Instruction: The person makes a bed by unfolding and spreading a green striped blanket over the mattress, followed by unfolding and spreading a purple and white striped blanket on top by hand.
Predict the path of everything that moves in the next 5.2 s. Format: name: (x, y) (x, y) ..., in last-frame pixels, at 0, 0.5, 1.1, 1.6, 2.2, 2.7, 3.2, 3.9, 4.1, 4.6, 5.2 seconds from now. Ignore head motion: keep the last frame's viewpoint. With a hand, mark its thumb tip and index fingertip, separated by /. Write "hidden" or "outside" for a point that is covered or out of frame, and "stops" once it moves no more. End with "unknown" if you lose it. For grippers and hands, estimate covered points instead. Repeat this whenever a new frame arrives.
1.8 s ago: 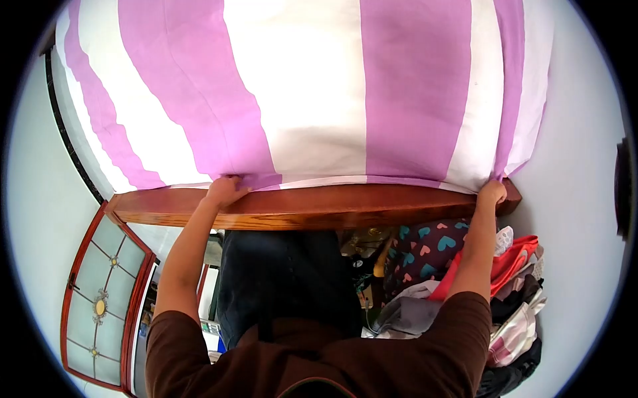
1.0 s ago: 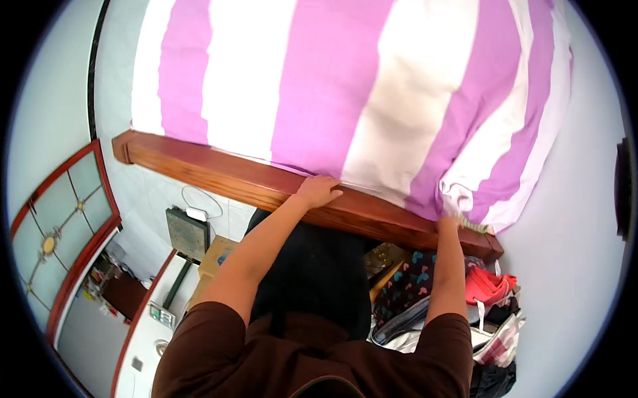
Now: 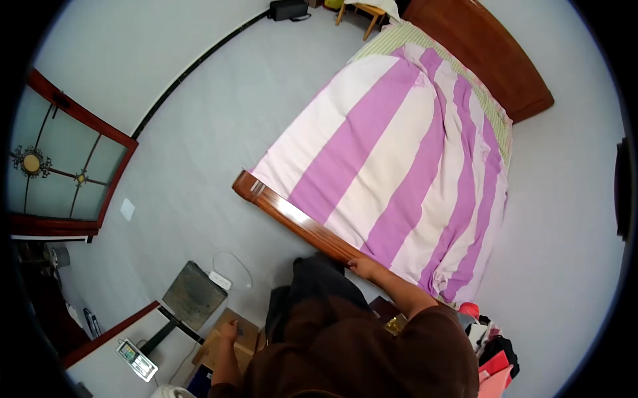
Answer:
purple and white striped blanket: (409, 164) (409, 164) (409, 164) (409, 164) (409, 164) (409, 164) (409, 164) (409, 164) (409, 164) (409, 164) (420, 70)
left hand: (238, 318)/(235, 317) (182, 245)/(182, 239) (133, 216)/(135, 218) (157, 74)/(159, 75) (215, 40)/(215, 43) outside outside (391, 5)/(391, 7) (401, 16)/(400, 19) (406, 39)/(402, 40) (432, 29)/(432, 31)
right hand: (350, 269)/(349, 264) (291, 210)/(294, 208) (215, 135)/(219, 134) (229, 132)/(233, 136) (296, 39)/(297, 42) (314, 40)/(315, 44) (370, 32)/(370, 36) (384, 16)/(384, 19) (385, 18)/(385, 21) (390, 32)/(389, 35) (394, 30)/(393, 32)

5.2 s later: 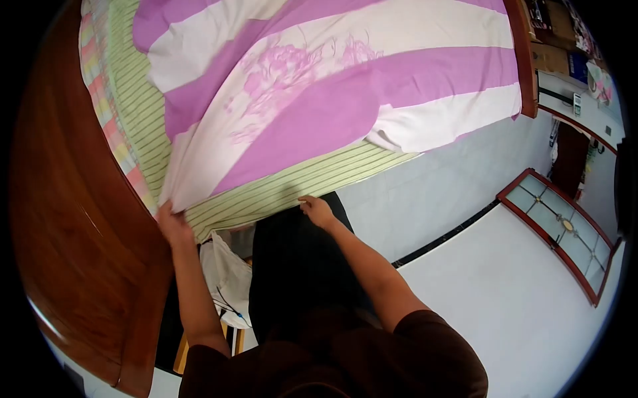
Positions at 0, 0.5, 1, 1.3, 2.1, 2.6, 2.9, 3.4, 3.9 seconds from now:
purple and white striped blanket: (319, 70) (339, 60) (379, 57) (380, 69) (309, 109) (311, 121) (315, 120) (319, 116) (310, 87)
left hand: (173, 198)/(172, 189) (337, 116)/(336, 101) (275, 119)/(258, 108) (299, 113)/(287, 98) (143, 277)/(148, 277) (153, 278)/(158, 278) (147, 276)/(148, 278) (159, 266)/(161, 264) (263, 250)/(260, 239)
right hand: (303, 206)/(302, 200) (284, 141)/(303, 121) (379, 109)/(383, 104) (298, 172)/(300, 159) (332, 173)/(326, 174) (372, 186)/(364, 183) (354, 198)/(353, 200) (355, 218)/(362, 219) (236, 183)/(236, 167)

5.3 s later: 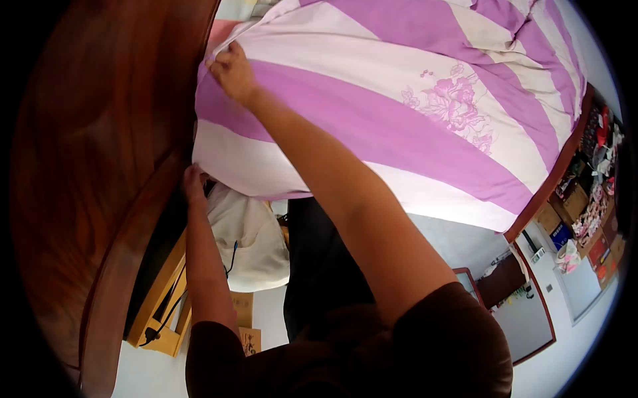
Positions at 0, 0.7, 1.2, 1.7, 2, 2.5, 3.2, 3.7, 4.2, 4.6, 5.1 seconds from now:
purple and white striped blanket: (409, 104) (406, 103) (434, 87) (447, 98) (443, 85) (394, 93) (388, 106) (445, 58) stops
left hand: (203, 168)/(202, 165) (199, 182)/(202, 185) (243, 69)/(238, 64) outside outside outside (267, 25)/(249, 15) (416, 77)/(427, 41) (416, 73)/(429, 35) (422, 74)/(436, 36) (428, 71)/(437, 33)
right hand: (207, 66)/(220, 71) (212, 72)/(214, 75) (364, 91)/(388, 76) (416, 109)/(445, 118) (428, 107)/(450, 115) (410, 82)/(433, 83) (411, 83)/(428, 78) (458, 108)/(475, 98) (482, 107)/(500, 101) (487, 106)/(503, 97) (497, 93)/(510, 92)

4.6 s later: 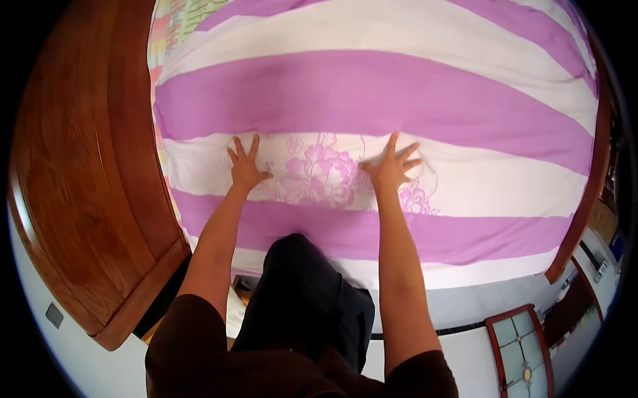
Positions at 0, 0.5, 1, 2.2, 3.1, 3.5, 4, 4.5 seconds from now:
purple and white striped blanket: (364, 124) (364, 124) (364, 124) (408, 92) (393, 79) (393, 79) (395, 79) (367, 28)
green striped blanket: (191, 15) (191, 15) (191, 15) (191, 15) outside (256, 5) outside outside
left hand: (267, 176)/(257, 135) (266, 173)/(254, 133) (238, 79)/(236, 76) (363, 12)/(357, 20) (201, 12)/(181, 15) (170, 10)/(167, 15) outside/(314, 3) outside
right hand: (366, 166)/(398, 136) (380, 139)/(406, 123) (411, 77)/(436, 82) stops

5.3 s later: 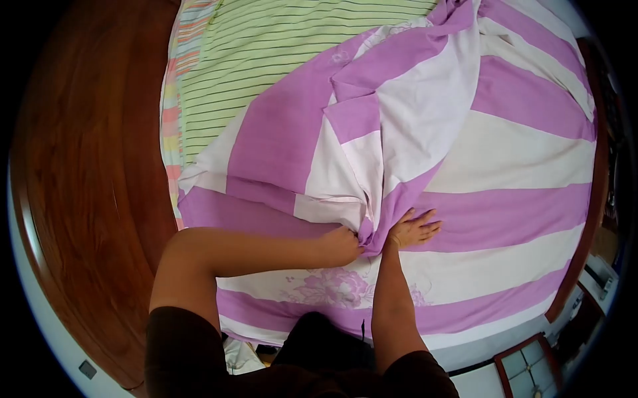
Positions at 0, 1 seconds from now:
purple and white striped blanket: (399, 174) (368, 174)
left hand: (351, 255)/(354, 252) (238, 138)/(230, 127)

